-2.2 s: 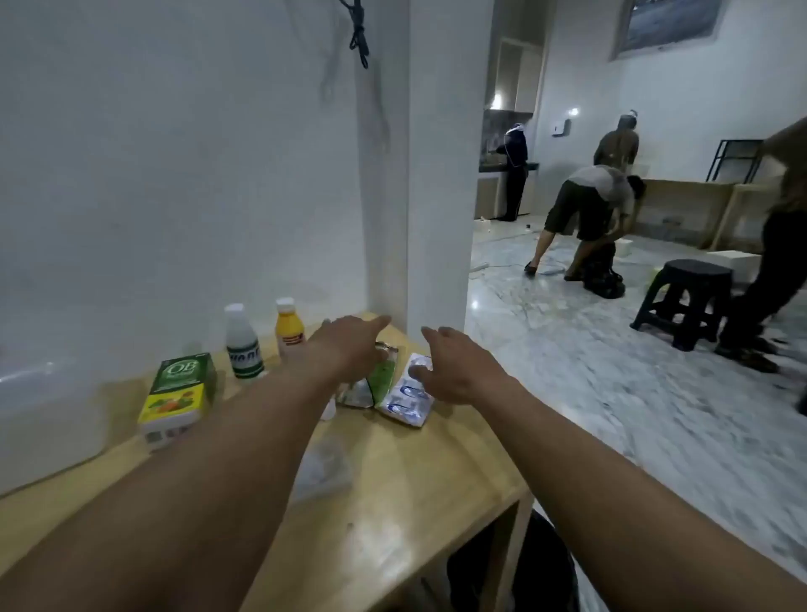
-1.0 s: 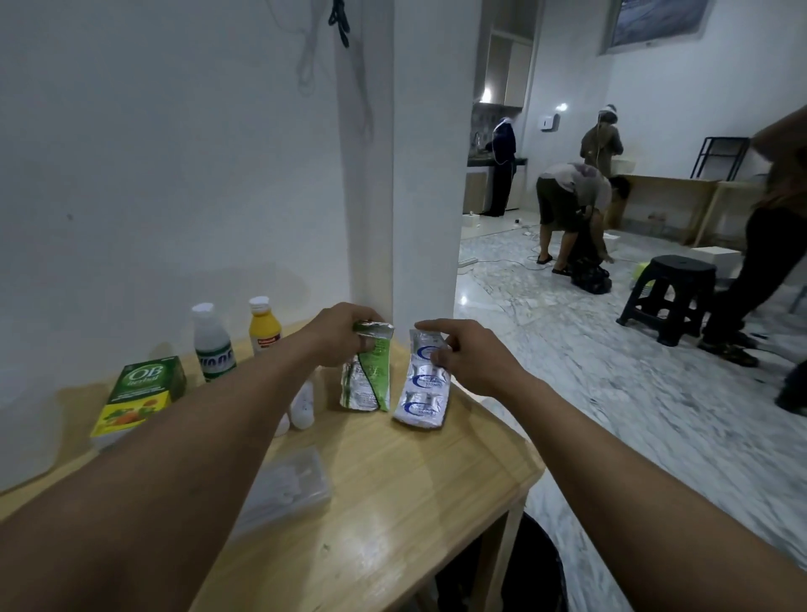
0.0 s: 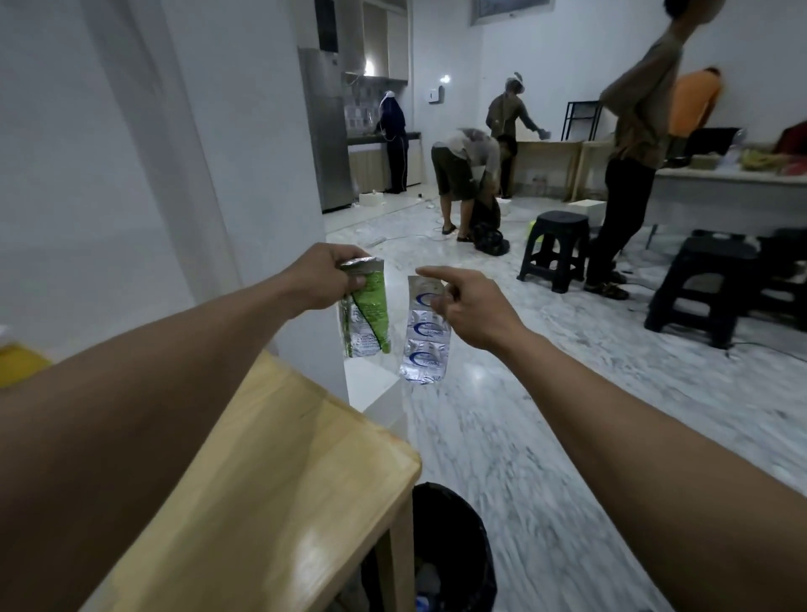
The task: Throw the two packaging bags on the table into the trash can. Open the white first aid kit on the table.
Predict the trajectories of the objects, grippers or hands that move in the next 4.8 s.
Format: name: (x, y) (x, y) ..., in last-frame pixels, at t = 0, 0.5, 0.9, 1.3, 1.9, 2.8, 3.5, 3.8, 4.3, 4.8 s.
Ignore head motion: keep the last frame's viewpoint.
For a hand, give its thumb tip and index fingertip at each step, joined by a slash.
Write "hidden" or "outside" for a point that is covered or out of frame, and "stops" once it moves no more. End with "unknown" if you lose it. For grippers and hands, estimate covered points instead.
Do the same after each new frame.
green and silver foil packet: (366, 310) (397, 358) (415, 394) (423, 441) (434, 572) hidden hidden hidden hidden hidden
silver and blue foil packet: (426, 332) (441, 400) (447, 442) (456, 509) hidden hidden hidden hidden hidden hidden
left hand: (360, 280)/(372, 267) (401, 334)/(407, 327) (418, 371)/(421, 365) (418, 414)/(425, 399) (404, 353)/(391, 347) outside unknown
right hand: (443, 298)/(418, 269) (454, 373)/(437, 347) (464, 420)/(445, 390) (465, 449)/(453, 426) (429, 351)/(429, 332) outside outside outside outside outside

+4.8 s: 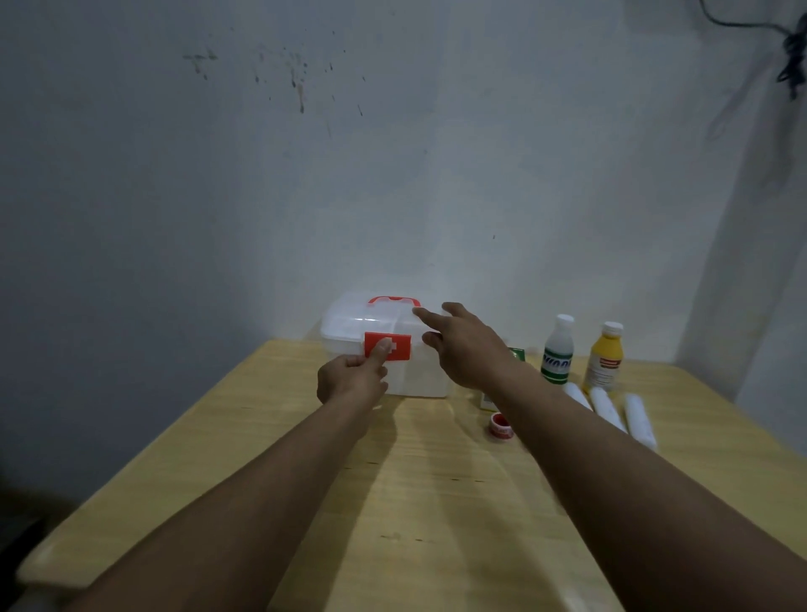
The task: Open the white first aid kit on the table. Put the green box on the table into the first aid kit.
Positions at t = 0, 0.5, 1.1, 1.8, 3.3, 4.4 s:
left hand: (384, 342)/(371, 359) (385, 340)/(372, 352) (373, 310)/(311, 302) (355, 291)/(312, 299) (350, 292)/(334, 268) (396, 352)/(391, 323)
right hand: (430, 333)/(418, 300) (432, 333)/(417, 300) (432, 332)/(425, 296) (437, 324)/(462, 295) (442, 302)/(457, 274) (467, 376)/(499, 379)

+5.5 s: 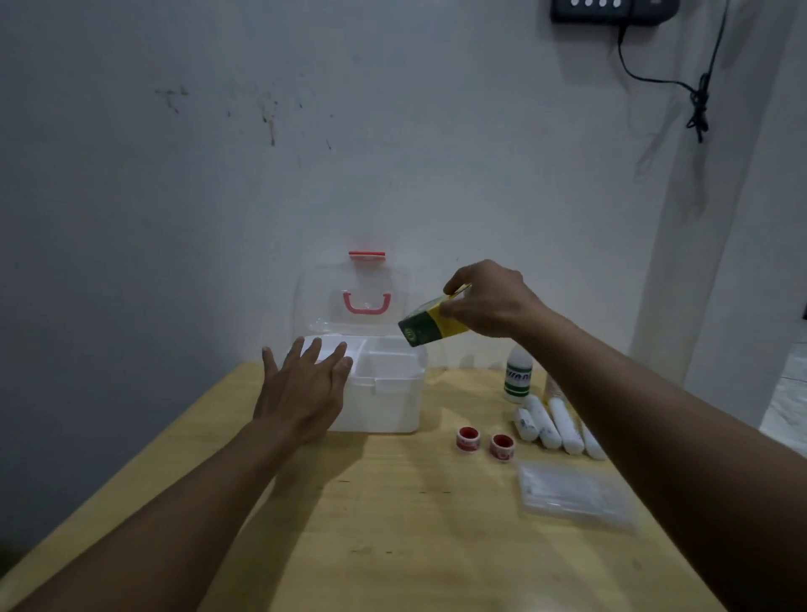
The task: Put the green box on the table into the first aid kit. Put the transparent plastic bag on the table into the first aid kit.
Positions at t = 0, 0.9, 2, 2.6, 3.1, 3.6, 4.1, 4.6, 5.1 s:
green and yellow box: (435, 321) (388, 364) (373, 371) (370, 370) stops
transparent plastic bag: (574, 493) (574, 493) (574, 493) (574, 493) (574, 493) (574, 493) (574, 493) (569, 502) (533, 465)
left hand: (343, 358)/(343, 338) (337, 359)/(341, 342) (335, 361)/(344, 343) (337, 362)/(342, 346) (337, 361)/(343, 346) (374, 364)/(371, 340) (386, 382)/(373, 346) (389, 387)/(373, 348) (382, 382)/(373, 348)
right hand: (439, 302)/(446, 289) (386, 355)/(389, 342) (356, 334)/(362, 327) (352, 323)/(360, 320) (349, 318)/(363, 330) (399, 333)/(409, 337) (475, 403)/(489, 387) (568, 514)/(546, 446) (547, 485)/(539, 439)

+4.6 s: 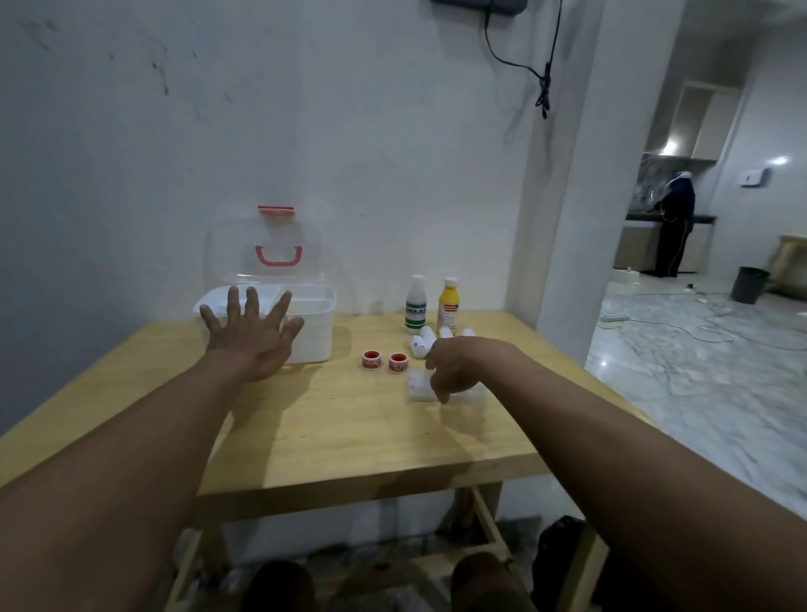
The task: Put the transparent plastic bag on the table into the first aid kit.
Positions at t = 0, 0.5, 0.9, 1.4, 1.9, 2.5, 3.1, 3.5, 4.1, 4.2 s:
transparent plastic bag: (441, 387) (414, 363) (353, 291) (305, 300) (307, 307) (309, 311) hidden hidden hidden hidden
left hand: (300, 318)/(285, 289) (293, 314)/(284, 289) (261, 303)/(263, 286) (249, 299)/(258, 285) (239, 297)/(250, 286) (237, 299)/(241, 286) stops
right hand: (439, 393)/(428, 353) (422, 373)/(421, 347) (361, 299)/(362, 270) (315, 300)/(322, 277) (312, 307)/(313, 292) (293, 290)/(296, 291) (247, 282)/(266, 284) (249, 281)/(261, 282) stops

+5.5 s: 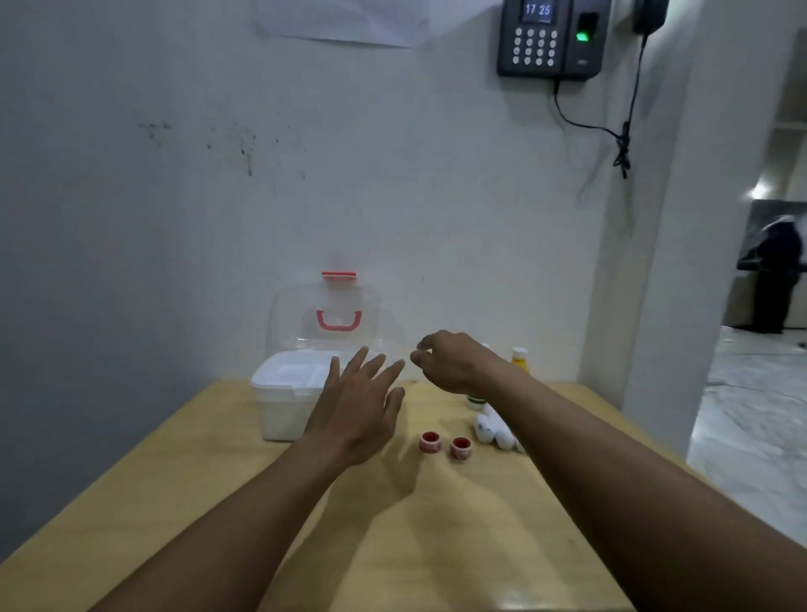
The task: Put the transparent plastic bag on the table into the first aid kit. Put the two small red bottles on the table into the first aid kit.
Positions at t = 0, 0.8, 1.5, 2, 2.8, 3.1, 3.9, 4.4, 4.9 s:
small red and white roll-shaped bottle: (430, 442) (433, 440) (432, 416) (361, 356) (277, 355) (281, 363) stops
small red and white roll-shaped bottle: (460, 448) (460, 447) (465, 417) (406, 356) (311, 344) (302, 352) (299, 362) stops
left hand: (401, 382)/(401, 353) (441, 442)/(430, 432) (447, 413)/(430, 405) (375, 356)/(358, 352) (289, 350)/(277, 342) (288, 357)/(281, 351) (283, 359)/(279, 355) (304, 342)/(301, 326) (399, 343)/(396, 330)
right hand: (416, 351)/(420, 352) (452, 441)/(471, 447) (455, 420)/(465, 422) (394, 359)/(403, 359) (300, 346)/(309, 340) (295, 355)/(303, 348) (297, 360)/(303, 347) (340, 347)/(344, 333) (430, 341)/(434, 328)

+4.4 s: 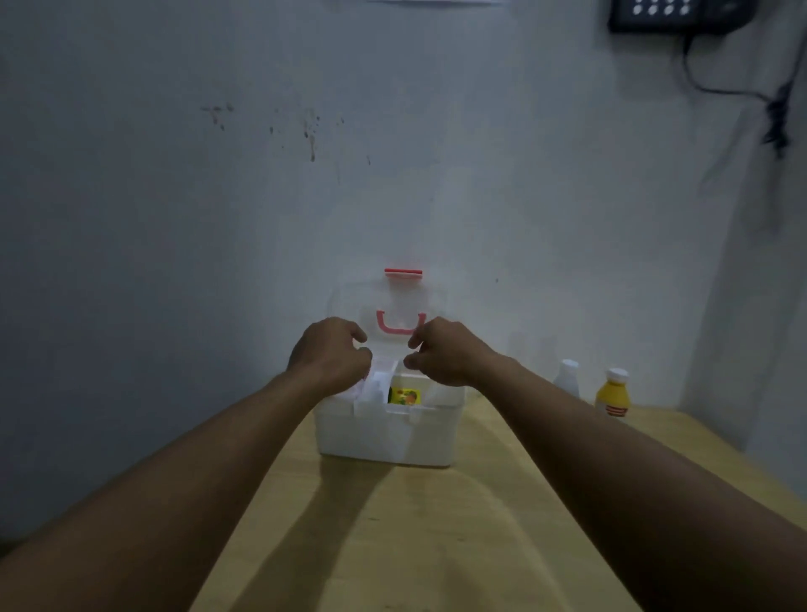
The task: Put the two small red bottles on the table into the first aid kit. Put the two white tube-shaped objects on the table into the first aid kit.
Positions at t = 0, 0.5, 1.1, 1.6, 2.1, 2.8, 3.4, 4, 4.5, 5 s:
white tube-shaped roll: (575, 467) (575, 467) (575, 467) (569, 465) (549, 448) (515, 387) (370, 345) (345, 387) (345, 391) hidden
white tube-shaped roll: (597, 468) (597, 468) (597, 468) (593, 470) (587, 471) (553, 399) (432, 355) (382, 380) (380, 387) hidden
left hand: (367, 350)/(363, 331) (480, 361)/(474, 343) (578, 453)/(575, 431) (578, 449)/(565, 458) (557, 446)/(537, 449) (519, 381)/(505, 389) (370, 345)/(363, 344) (332, 379)/(336, 376) (332, 370)/(338, 372) (427, 348)/(421, 330)
right hand: (406, 358)/(410, 341) (516, 360)/(517, 342) (605, 423)/(593, 405) (594, 447)/(591, 444) (570, 452)/(585, 445) (544, 389)/(551, 385) (426, 347)/(434, 345) (375, 363)/(389, 357) (376, 368)/(385, 354) (452, 353)/(463, 342)

